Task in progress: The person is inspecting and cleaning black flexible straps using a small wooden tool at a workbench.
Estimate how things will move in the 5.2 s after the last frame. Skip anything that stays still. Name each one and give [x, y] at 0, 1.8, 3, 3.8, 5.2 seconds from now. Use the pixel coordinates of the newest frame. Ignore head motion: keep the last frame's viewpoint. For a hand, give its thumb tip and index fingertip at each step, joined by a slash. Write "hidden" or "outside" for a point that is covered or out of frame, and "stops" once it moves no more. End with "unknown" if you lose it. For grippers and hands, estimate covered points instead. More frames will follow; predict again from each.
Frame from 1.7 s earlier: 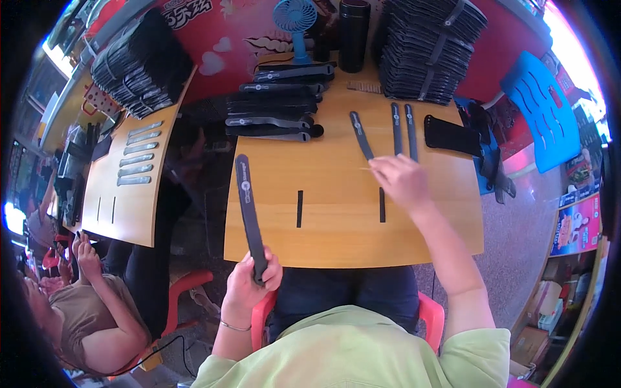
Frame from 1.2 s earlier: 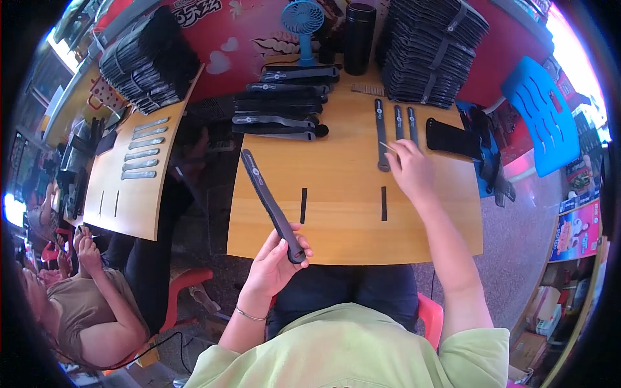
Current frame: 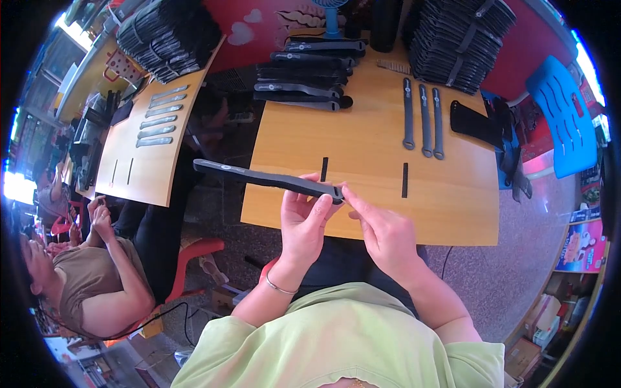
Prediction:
bundle of black straps: [269, 179] [254, 192] [258, 217] [268, 237] [279, 159]
thin wooden stick: [347, 203] hidden [331, 203] [336, 217] [336, 199]
left hand: [327, 195]/[317, 172] [327, 201]/[311, 179] [323, 200]/[309, 184] [324, 203]/[309, 194] [328, 200]/[316, 181]
right hand: [365, 216]/[350, 185] [358, 216]/[345, 196] [339, 213]/[331, 186] [340, 217]/[333, 188] [343, 209]/[342, 199]

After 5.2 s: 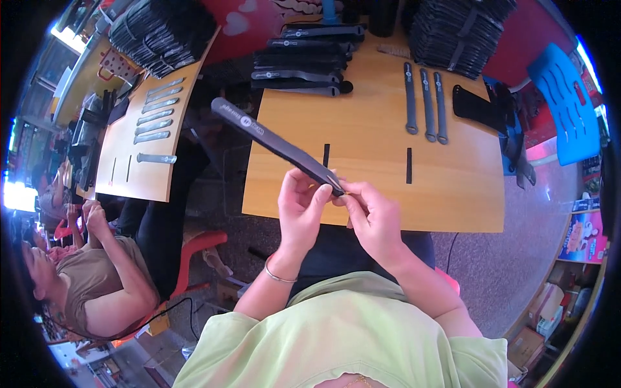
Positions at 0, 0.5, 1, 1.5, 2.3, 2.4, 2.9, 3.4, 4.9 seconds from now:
bundle of black straps: [279, 146] [288, 137] [331, 101] [279, 165] [253, 187] [256, 187] [299, 183] [301, 224] [229, 122]
thin wooden stick: [341, 186] [342, 185] [380, 160] [339, 191] [361, 223] [363, 220] [338, 214] [421, 145] [339, 181]
black strap with white logo: hidden hidden hidden hidden hidden hidden hidden [385, 168] [386, 102]
left hand: [332, 187]/[319, 168] [342, 189]/[335, 162] [327, 192]/[328, 203] [346, 196]/[344, 208] [312, 192]/[311, 176] [304, 185]/[305, 169] [326, 195]/[332, 179] [295, 250]/[303, 251] [233, 116]/[245, 112]
right hand: [348, 196]/[346, 186] [352, 188]/[349, 186] [383, 163]/[383, 161] [356, 197]/[355, 195] [348, 227]/[341, 219] [350, 223]/[345, 208] [339, 220]/[339, 204] [416, 144]/[418, 142] [329, 171]/[300, 182]

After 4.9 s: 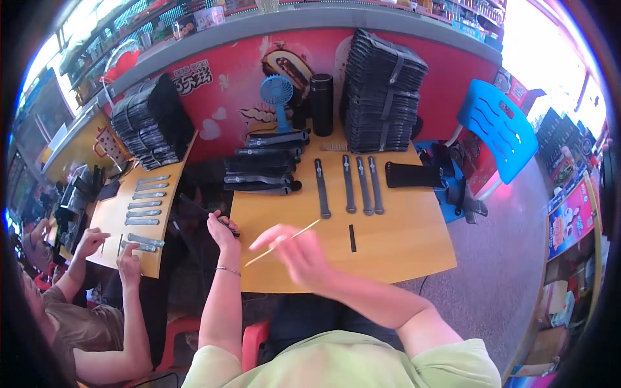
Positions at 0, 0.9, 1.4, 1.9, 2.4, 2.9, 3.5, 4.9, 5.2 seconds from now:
bundle of black straps: [210, 215] [224, 205] [226, 203] stops
thin wooden stick: [282, 242] [217, 300] [215, 306] [208, 287] [205, 314] [206, 289] [204, 317] [212, 314] [268, 283]
left hand: [213, 211]/[222, 208] [232, 202]/[228, 205] stops
right hand: [275, 236]/[260, 246] [206, 307]/[217, 316] [203, 304]/[218, 316] [194, 295]/[213, 300] [195, 315]/[211, 323] [196, 293]/[210, 302] [196, 325]/[207, 320] [201, 325]/[210, 315] [216, 289]/[219, 286]

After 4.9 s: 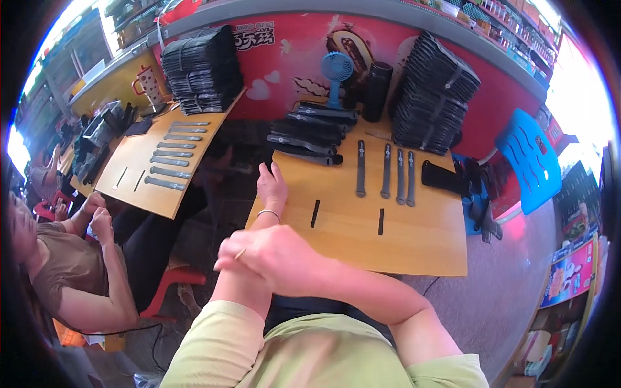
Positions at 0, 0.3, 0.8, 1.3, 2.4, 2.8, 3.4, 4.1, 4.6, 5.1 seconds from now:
bundle of black straps: [266, 160] [266, 157] [252, 172] [311, 201] [302, 196] [289, 194] [280, 200] [276, 239] [263, 220] [261, 210]
thin wooden stick: [240, 255] [305, 235] [379, 209] [347, 254] [349, 174] [351, 169] [344, 231] [335, 232] [327, 230] [319, 222]
black strap with white logo: [361, 168] [361, 168] [361, 168] [361, 168] [352, 159] stops
left hand: [277, 160]/[268, 162] [277, 158]/[268, 160] [256, 172]/[265, 168] [333, 224]/[338, 208] [318, 223]/[321, 205] [315, 221]/[313, 203] [326, 223]/[318, 201] [327, 227]/[319, 210] [318, 223]/[311, 207] [316, 218]/[307, 205]
right hand: [225, 265]/[236, 256] [248, 231]/[250, 230] [369, 218]/[367, 229] [341, 248]/[343, 232] [354, 180]/[356, 171] [347, 181]/[348, 172] [350, 240]/[344, 215] [339, 240]/[336, 216] [330, 234]/[326, 213] [323, 227]/[324, 210]

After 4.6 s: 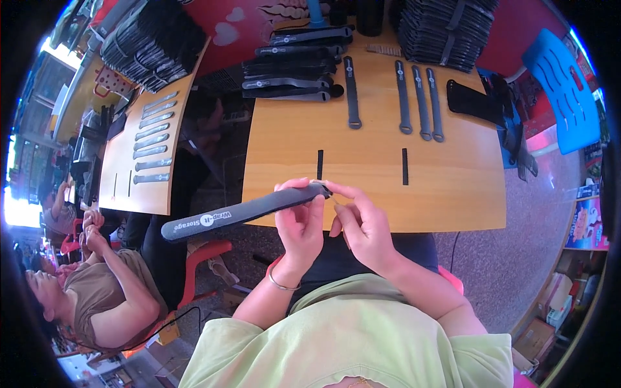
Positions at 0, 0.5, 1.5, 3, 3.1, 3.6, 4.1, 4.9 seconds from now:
bundle of black straps: [250, 210] [243, 202] [272, 158] [306, 184] [283, 191] [286, 232] [279, 192] [273, 171]
thin wooden stick: [337, 204] [324, 194] hidden hidden hidden hidden hidden hidden
black strap with white logo: hidden hidden hidden hidden hidden [422, 30] [390, 58] [370, 91]
left hand: [323, 195]/[309, 178] [319, 189]/[303, 174] [322, 187]/[324, 194] [331, 249]/[330, 245] [316, 215]/[316, 200] [293, 258]/[300, 256] [292, 207]/[305, 182] [309, 198]/[314, 169]
right hand: [341, 206]/[332, 180] [331, 198]/[328, 178] [336, 202]/[335, 190] [353, 181]/[354, 177] [330, 223]/[330, 217] [470, 20]/[473, 22] [415, 61]/[416, 58] [372, 149]/[367, 135]

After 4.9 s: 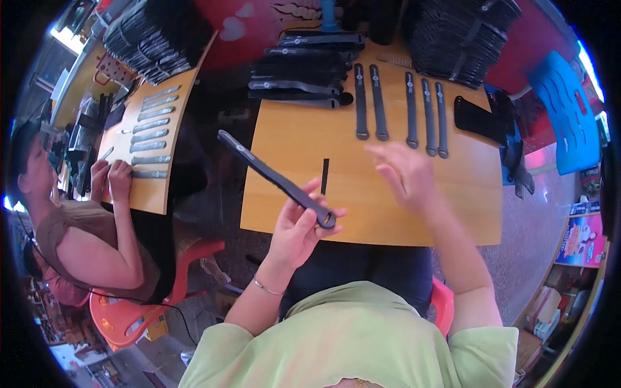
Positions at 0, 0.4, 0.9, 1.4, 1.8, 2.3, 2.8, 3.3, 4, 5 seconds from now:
bundle of black straps: [278, 179] [269, 183] [262, 198] [265, 235] [257, 191] [294, 142] [342, 134] [305, 156] [291, 154] [312, 177]
thin wooden stick: hidden [376, 223] [354, 221] [345, 216] [336, 208] [339, 206] [343, 209] [349, 216] hidden hidden
left hand: [314, 210]/[318, 179] [329, 203]/[318, 168] [334, 209]/[320, 182] [336, 210]/[320, 186] [325, 200]/[305, 170] [337, 204]/[323, 192] [335, 204]/[330, 191] [338, 213]/[340, 223] [343, 216]/[339, 221] [333, 208]/[337, 187]
right hand: [379, 163]/[375, 149] [360, 220]/[356, 193] [354, 222]/[354, 197] [348, 219]/[345, 198] [341, 211]/[337, 193] [348, 208]/[342, 197] [350, 208]/[341, 201] [354, 228]/[360, 203] [351, 207]/[348, 203] [341, 236]/[338, 220]

